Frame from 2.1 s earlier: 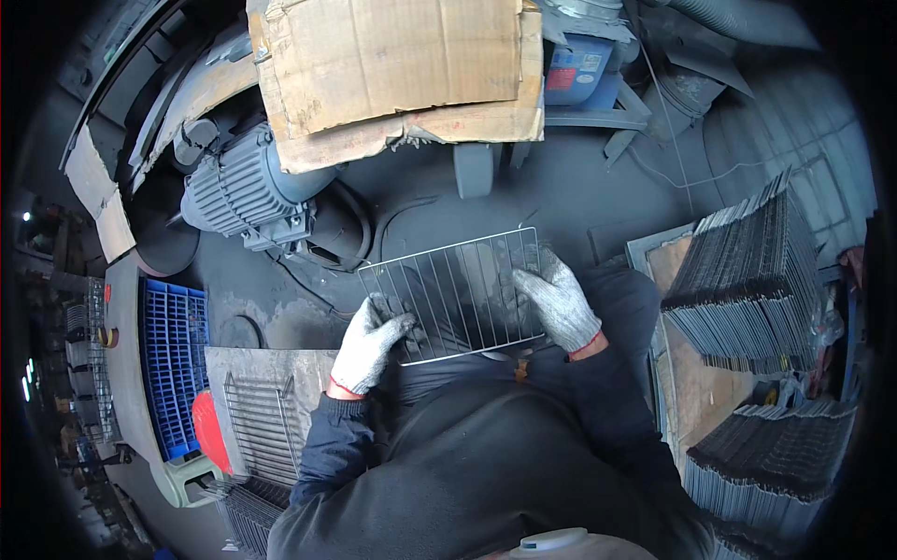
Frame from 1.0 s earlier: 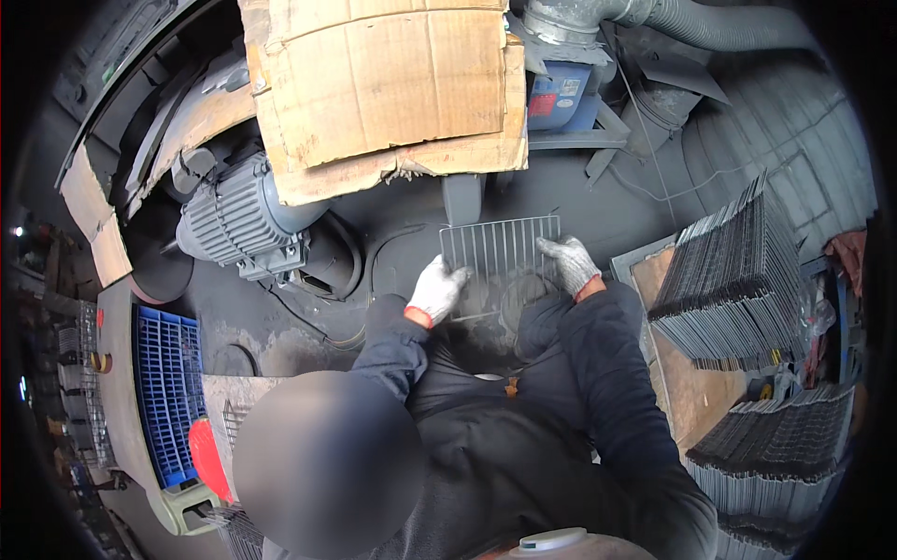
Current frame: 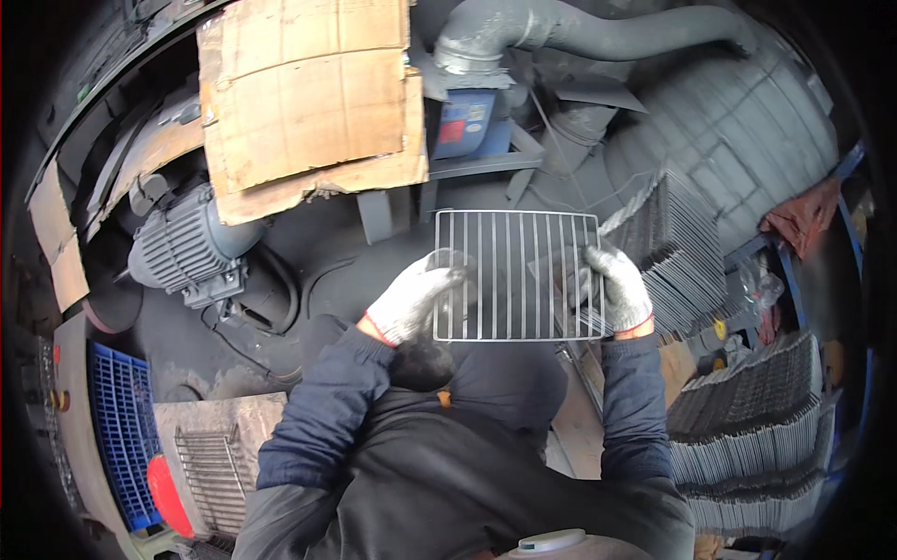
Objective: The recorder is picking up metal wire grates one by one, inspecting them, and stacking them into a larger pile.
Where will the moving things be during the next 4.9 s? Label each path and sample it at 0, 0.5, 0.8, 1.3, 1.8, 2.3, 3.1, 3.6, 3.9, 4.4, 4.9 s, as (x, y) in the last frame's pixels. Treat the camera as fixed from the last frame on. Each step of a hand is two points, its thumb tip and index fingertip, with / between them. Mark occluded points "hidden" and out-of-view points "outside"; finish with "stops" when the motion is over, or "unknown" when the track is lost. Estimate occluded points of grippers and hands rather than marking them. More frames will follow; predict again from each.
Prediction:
metal wire grate: (517, 276) (759, 199) (656, 235) (645, 239) (642, 242) hidden hidden hidden hidden hidden hidden
metal wire grate: hidden hidden hidden hidden hidden hidden (220, 471) (301, 344) (380, 298) (389, 282) (411, 278)
left hand: (454, 271)/(467, 261) (360, 296)/(381, 294) (352, 300)/(375, 300) (345, 311)/(364, 313) (343, 314)/(362, 311) (204, 418)/(197, 411) (178, 480)/(174, 480) (270, 341)/(250, 314) (343, 299)/(333, 293) (355, 287)/(347, 291) (375, 283)/(366, 285)
right hand: (590, 252)/(576, 248) (752, 275)/(764, 260) (718, 260)/(713, 236) (687, 259)/(695, 240) (683, 259)/(695, 240) (511, 297)/(508, 279) (438, 320)/(432, 313) (328, 309)/(329, 290) (418, 265)/(421, 259) (421, 252)/(422, 242) (438, 248)/(439, 239)

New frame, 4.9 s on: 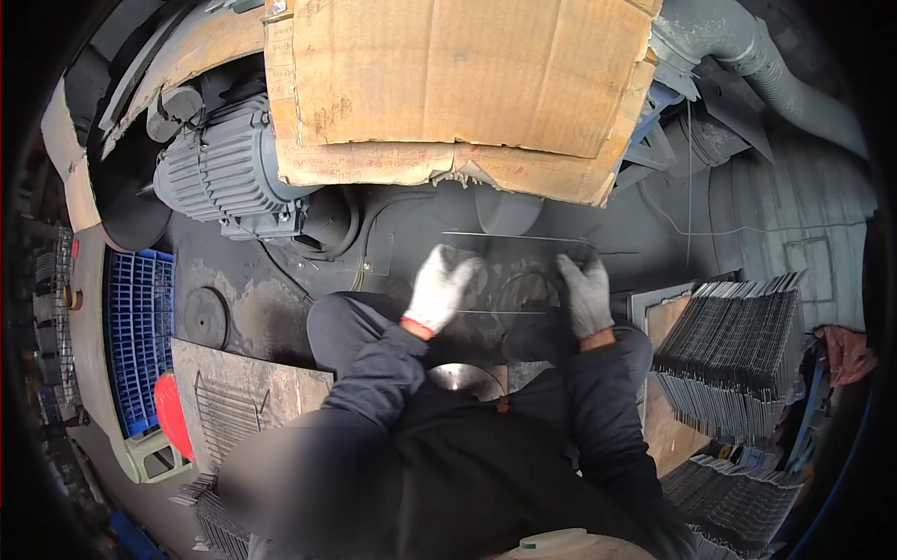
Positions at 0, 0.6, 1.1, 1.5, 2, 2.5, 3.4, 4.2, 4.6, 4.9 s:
metal wire grate: (514, 274) (498, 280) (557, 300) (466, 290) (419, 298) (441, 353) (532, 271) (449, 291) (535, 295) (454, 293)
left hand: (469, 264)/(456, 259) (465, 265)/(455, 263) (510, 262)/(513, 265) (416, 272)/(423, 271) (361, 281)/(365, 282) (417, 367)/(390, 347) (489, 265)/(479, 258) (410, 272)/(407, 271) (487, 267)/(485, 269) (410, 271)/(415, 270)
right hand: (558, 255)/(561, 243) (550, 251)/(549, 245) (615, 289)/(606, 269) (528, 271)/(522, 262) (467, 276)/(461, 269) (490, 356)/(491, 329) (574, 260)/(577, 247) (502, 259)/(504, 269) (590, 282)/(579, 270) (514, 276)/(506, 276)

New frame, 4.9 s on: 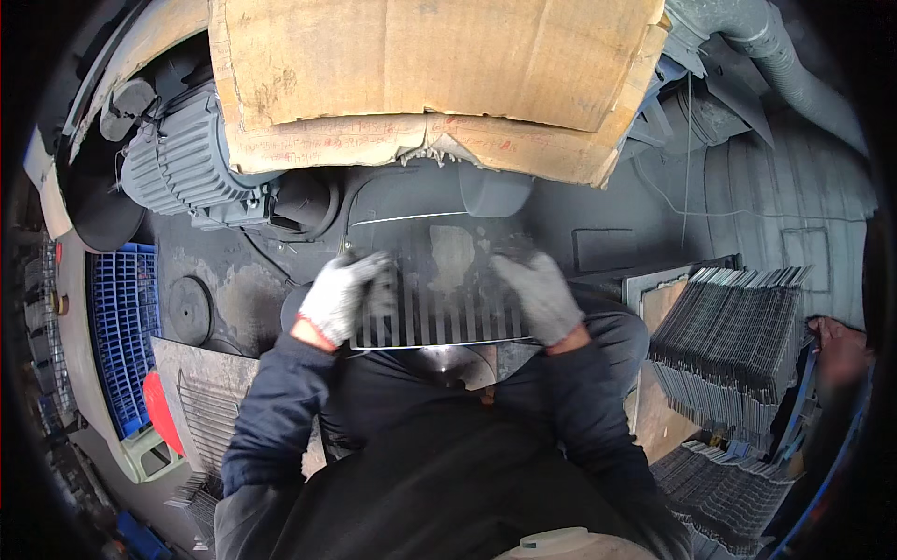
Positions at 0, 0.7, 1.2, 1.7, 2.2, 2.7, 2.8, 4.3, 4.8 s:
metal wire grate: (437, 280) (343, 331) (449, 326) (497, 251) (425, 249) (547, 270) (584, 292) (751, 337) (749, 335)
left hand: (389, 257)/(395, 255) (282, 331)/(283, 319) (369, 341)/(359, 331) (451, 261)/(431, 254) (393, 255)/(379, 252) (478, 239)/(484, 248) (520, 255)/(522, 258) unknown
right hand: (503, 262)/(494, 260) (410, 300)/(402, 292) (522, 324)/(526, 300) (545, 243)/(553, 229) (474, 229)/(480, 216) (619, 249)/(606, 251) (666, 285)/(652, 273) (784, 412)/(800, 385) (768, 389)/(786, 373)

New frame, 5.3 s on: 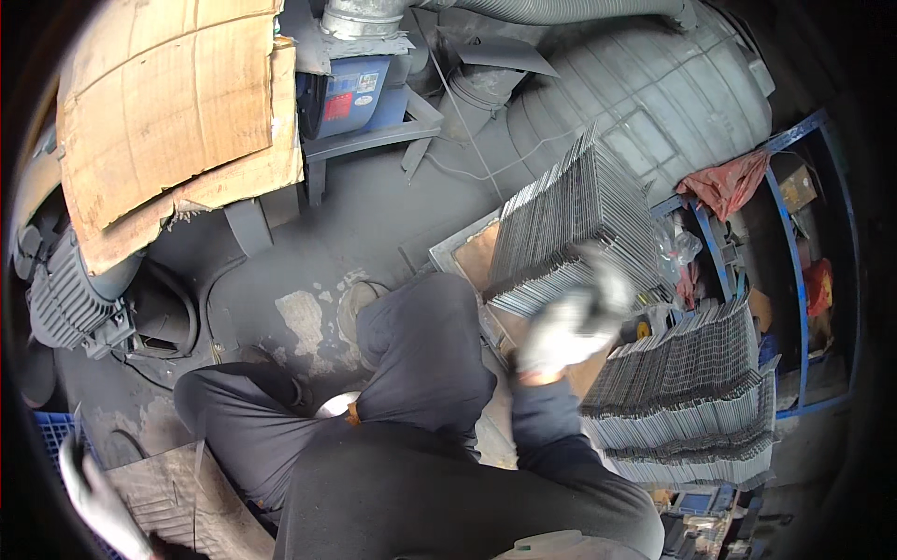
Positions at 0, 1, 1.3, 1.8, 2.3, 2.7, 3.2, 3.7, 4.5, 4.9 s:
metal wire grate: hidden (302, 288) (316, 285) (308, 298) (291, 304) (235, 332) (201, 364) (289, 313) (317, 282) (276, 304)
right hand: (572, 287)/(585, 253) (334, 254)/(336, 246) (343, 254)/(345, 250) (352, 267)/(347, 256) (334, 282)/(332, 267) (264, 302)/(261, 294) (247, 345)/(235, 323) (363, 286)/(378, 252) (341, 256)/(339, 242) (306, 272)/(305, 261)

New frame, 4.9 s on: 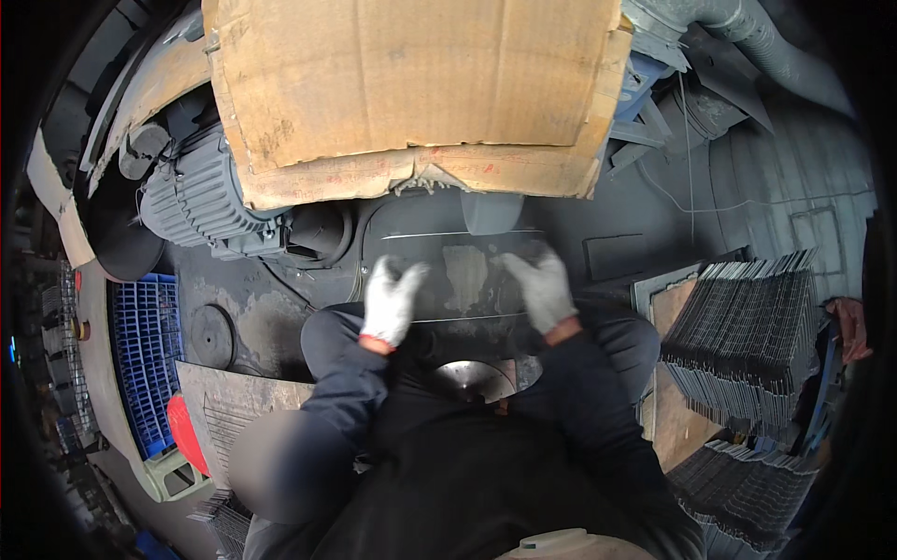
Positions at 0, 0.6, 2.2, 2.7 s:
metal wire grate: (462, 277) (488, 295) (765, 327) (764, 345)
left hand: (424, 267)/(414, 264) (436, 268)/(438, 264) unknown
right hand: (509, 257)/(510, 244) (552, 275)/(541, 267) (814, 383)/(824, 365) (791, 391)/(808, 382)

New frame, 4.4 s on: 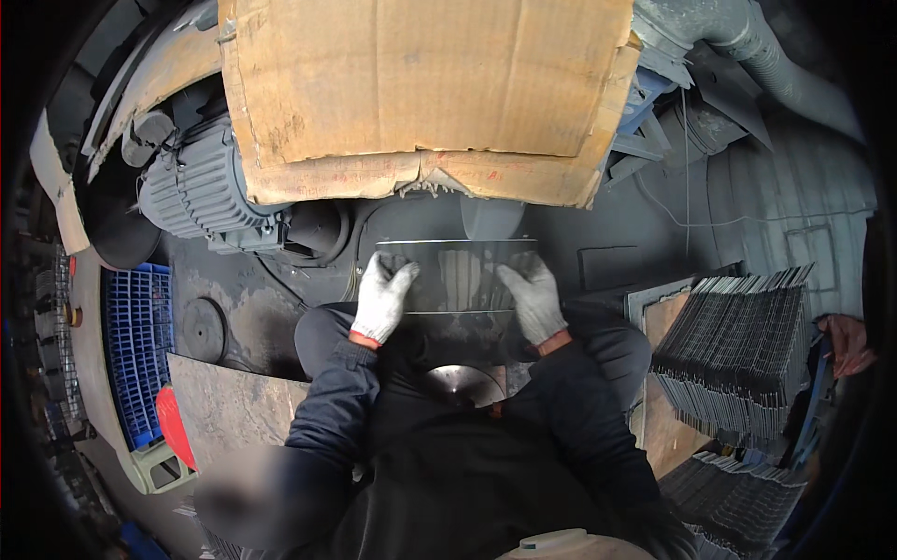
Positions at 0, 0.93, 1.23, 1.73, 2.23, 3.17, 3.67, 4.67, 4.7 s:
metal wire grate: (457, 277) (476, 297) (489, 296) (373, 319) (536, 287) (476, 272) (500, 278) (542, 305) (542, 305)
left hand: (422, 267)/(414, 263) (430, 272)/(430, 273) (440, 275)/(441, 270) (312, 299)/(311, 298) (432, 365)/(359, 302) (439, 273)/(429, 270) (453, 277)/(444, 271) (487, 276)/(491, 271) (488, 276)/(491, 269)
right hand: (509, 267)/(510, 259) (539, 282)/(532, 273) (554, 279)/(544, 273) (438, 300)/(456, 271) (576, 348)/(592, 316) (526, 259)/(530, 244) (540, 262)/(541, 248) (594, 295)/(591, 272) (594, 294)/(591, 271)

